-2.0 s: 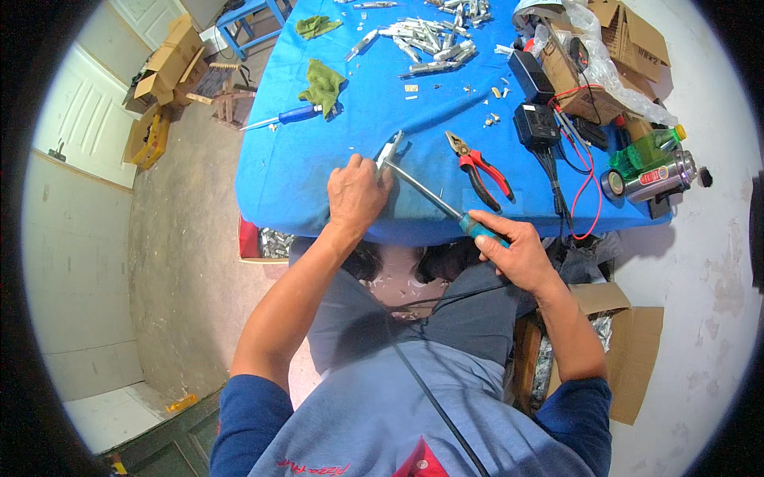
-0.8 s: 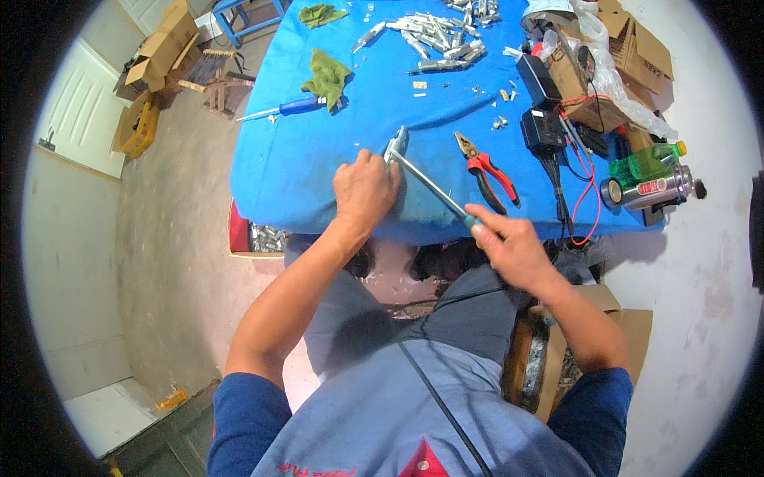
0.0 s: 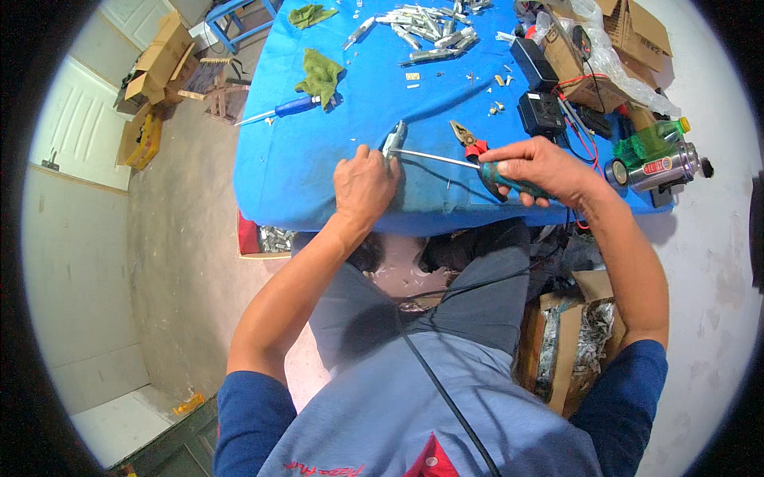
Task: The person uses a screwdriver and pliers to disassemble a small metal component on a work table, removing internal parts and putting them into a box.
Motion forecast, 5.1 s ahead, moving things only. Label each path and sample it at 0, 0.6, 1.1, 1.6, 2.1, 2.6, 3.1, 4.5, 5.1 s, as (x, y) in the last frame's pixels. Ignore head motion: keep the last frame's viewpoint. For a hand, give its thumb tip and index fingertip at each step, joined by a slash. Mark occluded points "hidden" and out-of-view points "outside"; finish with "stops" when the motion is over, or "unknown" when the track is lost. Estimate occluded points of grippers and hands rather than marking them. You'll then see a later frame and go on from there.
teal-handled screwdriver: (472, 166) (453, 181) (459, 202) (459, 208) (460, 204) (464, 205) (470, 187) (467, 213) (468, 196)
right hand: (500, 168)/(483, 161) (479, 211)/(468, 186) (484, 213)/(469, 196) (484, 234)/(471, 206) (482, 221)/(469, 199) (492, 221)/(479, 201) (495, 200)/(483, 187) (489, 239)/(479, 214) (488, 215)/(480, 194)

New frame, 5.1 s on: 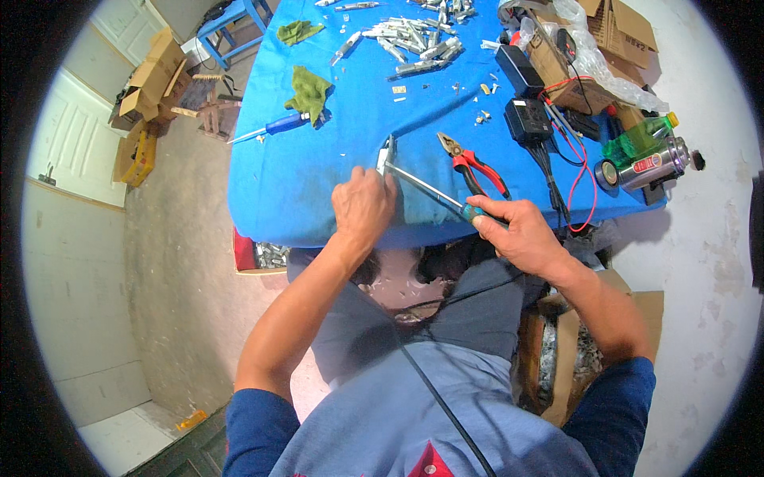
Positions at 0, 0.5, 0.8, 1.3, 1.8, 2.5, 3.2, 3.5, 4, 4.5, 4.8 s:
teal-handled screwdriver: (456, 205) (454, 212) (453, 213) (459, 204) (454, 190) (461, 186) (462, 195) (463, 191) (458, 197) (468, 188) (466, 182)
right hand: (476, 223)/(468, 203) (471, 231)/(462, 211) (471, 229)/(462, 214) (477, 215)/(467, 203) (469, 210)/(470, 195) (483, 194)/(472, 188) (488, 202)/(476, 197) (487, 201)/(477, 188) (478, 211)/(470, 196) (495, 199)/(480, 186) (494, 196)/(477, 178)

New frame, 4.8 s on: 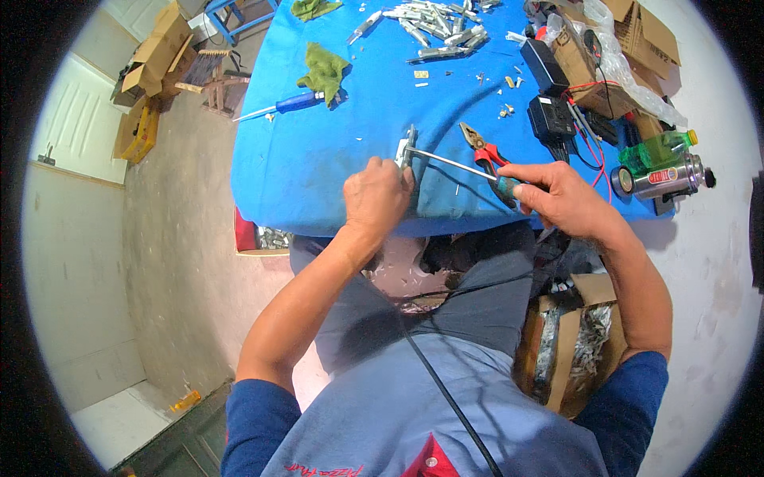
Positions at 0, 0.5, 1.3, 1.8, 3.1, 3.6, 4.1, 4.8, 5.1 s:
teal-handled screwdriver: (487, 176) (483, 184) (440, 133) (434, 141) (421, 134) (436, 100) (437, 100) (460, 214) (463, 214)
small silver metal component: (405, 150) (405, 150) (420, 206) (420, 226) (402, 215) (390, 172) (386, 157) stops
left hand: (408, 171)/(389, 180) (408, 169)/(387, 178) (414, 223)/(409, 249) (409, 224)/(423, 258) (385, 204)/(389, 246) (369, 169)/(380, 204) (378, 172)/(359, 178) stops
right hand: (516, 194)/(499, 174) (510, 198)/(495, 187) (432, 176)/(434, 165) (428, 180)/(430, 168) (420, 175)/(431, 160) (416, 132)/(426, 118) (429, 129)/(443, 119) (489, 250)/(482, 220) (495, 248)/(486, 217)

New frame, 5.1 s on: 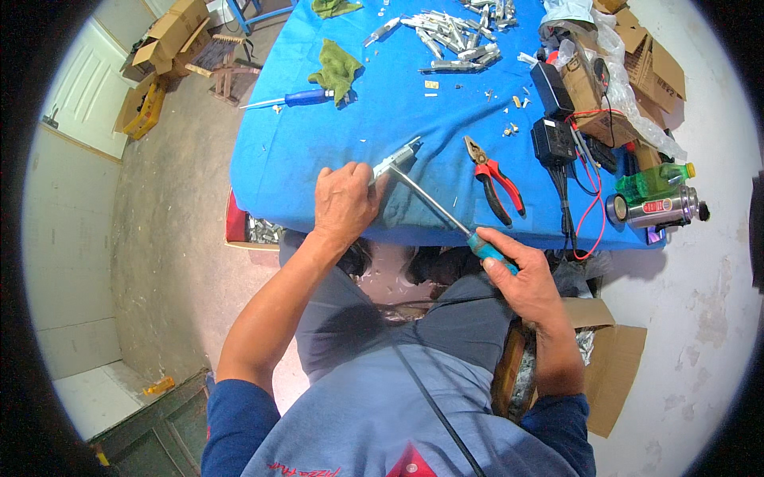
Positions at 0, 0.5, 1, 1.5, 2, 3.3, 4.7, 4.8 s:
teal-handled screwdriver: (460, 227) (461, 227) (470, 209) (482, 194) (474, 208) (463, 191) (471, 193) (472, 191)
small silver metal component: (393, 162) (381, 161) (381, 157) (390, 158) (389, 158) (379, 155) (392, 158) (396, 156)
right hand: (488, 264)/(482, 232) (481, 259)/(474, 228) (495, 238)/(481, 212) (510, 208)/(493, 194) (506, 228)/(496, 206) (487, 218)/(480, 206) (505, 220)/(489, 193) (504, 214)/(490, 189)

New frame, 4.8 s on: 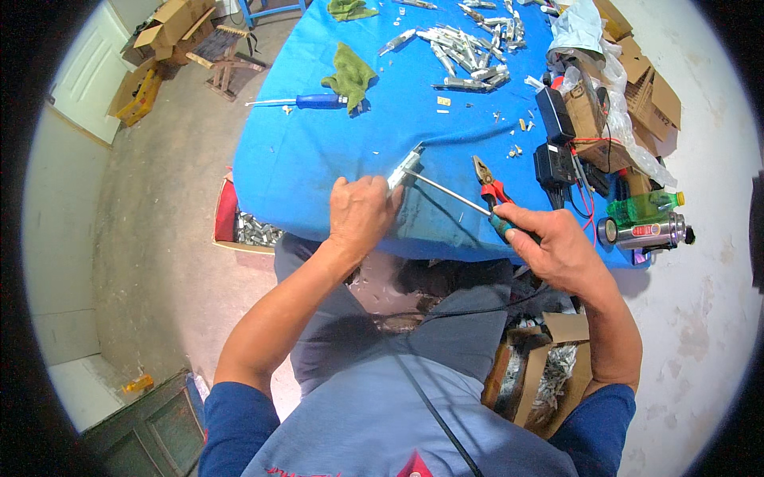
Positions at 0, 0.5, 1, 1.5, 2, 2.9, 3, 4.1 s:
teal-handled screwdriver: (482, 211) (481, 216) (468, 222) (455, 239) (468, 236) (466, 235) (465, 233) (457, 228)
right hand: (511, 235)/(500, 210) (507, 242)/(497, 216) (494, 241)/(480, 228) (470, 267)/(471, 243) (490, 260)/(484, 239) (497, 256)/(481, 236) (495, 254)/(479, 236) (476, 256)/(477, 231)

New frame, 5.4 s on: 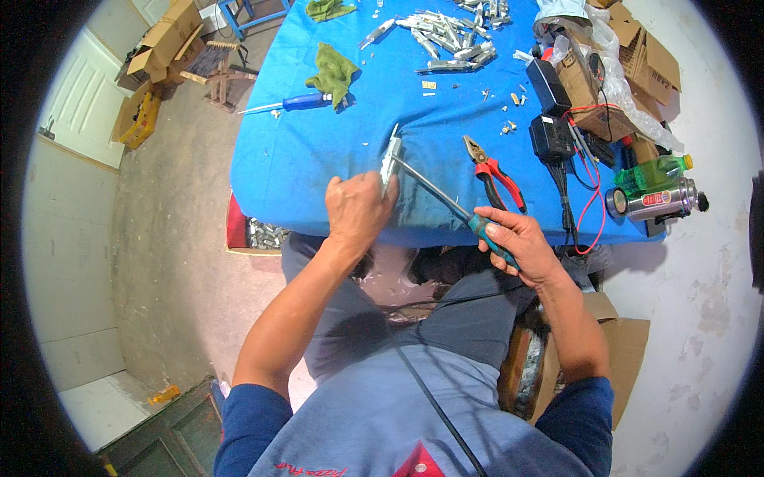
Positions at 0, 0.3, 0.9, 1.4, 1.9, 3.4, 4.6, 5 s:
teal-handled screwdriver: (461, 212) (458, 209) (456, 209) (457, 204) (455, 200) (448, 196) (446, 198) (452, 194)
right hand: (488, 228)/(476, 213) (482, 228)/(471, 213) (477, 230)/(466, 212) (481, 216)/(469, 204) (476, 217)/(466, 201) (465, 218)/(461, 195) (465, 228)/(458, 202) (469, 216)/(464, 190)

